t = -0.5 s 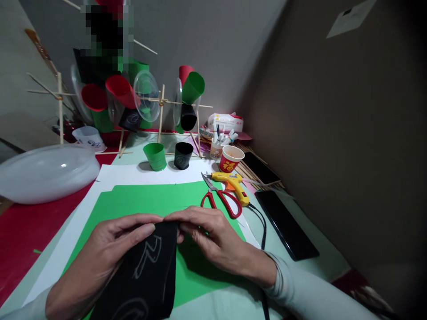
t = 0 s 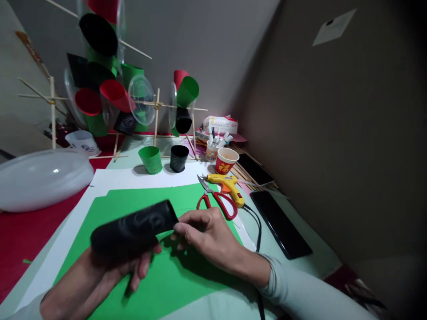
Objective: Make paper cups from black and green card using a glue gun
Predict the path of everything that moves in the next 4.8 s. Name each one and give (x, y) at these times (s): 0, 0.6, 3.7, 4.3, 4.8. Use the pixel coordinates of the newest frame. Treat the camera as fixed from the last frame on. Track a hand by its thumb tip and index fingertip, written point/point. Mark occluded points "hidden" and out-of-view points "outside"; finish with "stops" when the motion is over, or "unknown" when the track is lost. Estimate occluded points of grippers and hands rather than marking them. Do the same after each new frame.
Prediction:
black card with silver pattern: (133, 231) (159, 205) (151, 306) (146, 244) (154, 246)
left hand: (141, 230)/(154, 235) (157, 224)/(153, 255) (162, 273)/(163, 263) (150, 217)/(133, 213) (151, 212)/(131, 194)
right hand: (171, 227)/(173, 239) (174, 216)/(180, 232) (180, 271)/(178, 245) (172, 227)/(180, 221) (179, 218)/(185, 223)

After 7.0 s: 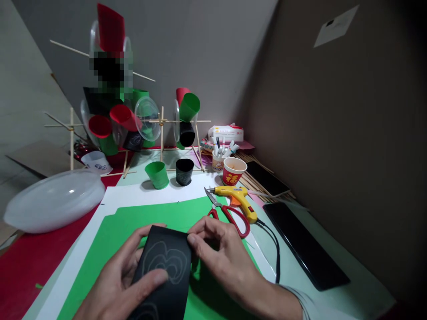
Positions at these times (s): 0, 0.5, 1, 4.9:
black card with silver pattern: (162, 274) (173, 242) (159, 278) hidden
red-handled scissors: (224, 212) (224, 212) (224, 212) (216, 216)
right hand: (186, 237)/(189, 247) (200, 213)/(203, 223) (187, 238)/(189, 250) (223, 224)/(224, 216)

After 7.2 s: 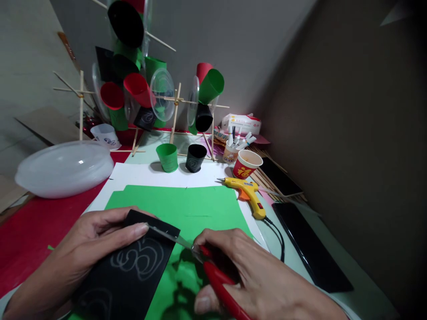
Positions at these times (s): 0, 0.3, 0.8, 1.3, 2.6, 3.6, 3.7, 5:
black card with silver pattern: (132, 267) (144, 242) (159, 243) (168, 247) (147, 258) (148, 261) (146, 260) (148, 258)
red-handled scissors: (208, 265) (204, 243) (208, 240) (213, 235) (220, 251) stops
left hand: (156, 226)/(154, 216) (158, 233)/(145, 205) (160, 218)/(142, 205) unknown
right hand: (183, 309)/(202, 272) (160, 295)/(186, 238) (172, 260)/(190, 226) (173, 268)/(195, 225) (195, 285)/(219, 256) (192, 294)/(217, 262) (192, 291)/(216, 261) (195, 270)/(220, 273)

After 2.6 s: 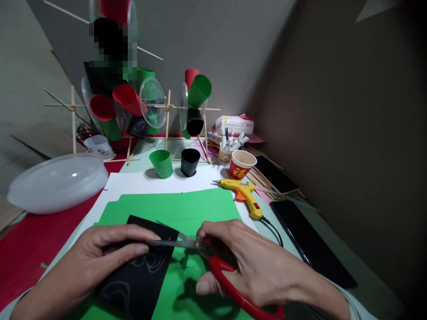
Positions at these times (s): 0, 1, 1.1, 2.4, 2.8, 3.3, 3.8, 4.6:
black card with silver pattern: (141, 268) (142, 272) (141, 271) (142, 268) (146, 271) (148, 275) (152, 280) (158, 288)
red-handled scissors: (215, 256) (213, 257) (214, 257) (212, 258) (209, 260) (206, 261) (203, 264) (203, 266)
left hand: (149, 243)/(151, 239) (149, 246)/(150, 241) (149, 244)/(150, 239) (153, 242)/(156, 239) (158, 249)/(160, 247) (160, 252)/(164, 251) (174, 244)/(178, 233) (168, 266)/(173, 265)
right hand: (189, 294)/(214, 261) (185, 304)/(212, 267) (185, 301)/(211, 267) (189, 278)/(216, 279) (178, 290)/(211, 278) (176, 299)/(206, 276) (173, 303)/(203, 277) (170, 298)/(203, 280)

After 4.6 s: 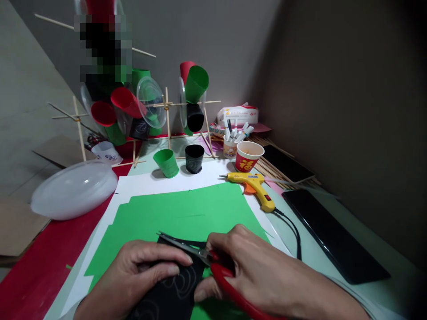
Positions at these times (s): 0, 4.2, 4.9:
black card with silver pattern: (172, 286) (152, 225) (152, 228)
red-handled scissors: (215, 263) (251, 230) (251, 230)
left hand: (181, 264)/(185, 263) (148, 198)/(150, 196) (148, 207)/(150, 190)
right hand: (183, 298)/(217, 276) (201, 212)/(199, 208) outside

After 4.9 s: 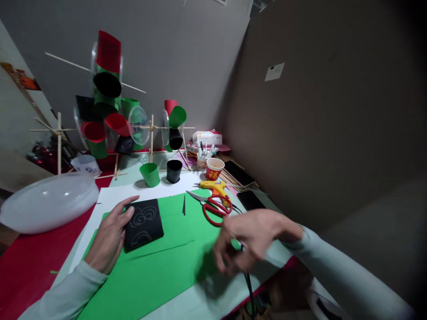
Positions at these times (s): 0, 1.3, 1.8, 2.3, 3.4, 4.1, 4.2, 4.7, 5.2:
thin black card strip: (184, 205) (180, 208) (186, 206) (177, 201) (178, 202) (173, 197) (174, 198) stops
right hand: (229, 267)/(222, 272) (187, 207)/(185, 210) (234, 266)/(230, 265) (180, 201)/(179, 202) (180, 205)/(178, 197) (177, 204)/(176, 196) (176, 205)/(174, 197) (179, 202)/(178, 196) (176, 205)/(174, 197)

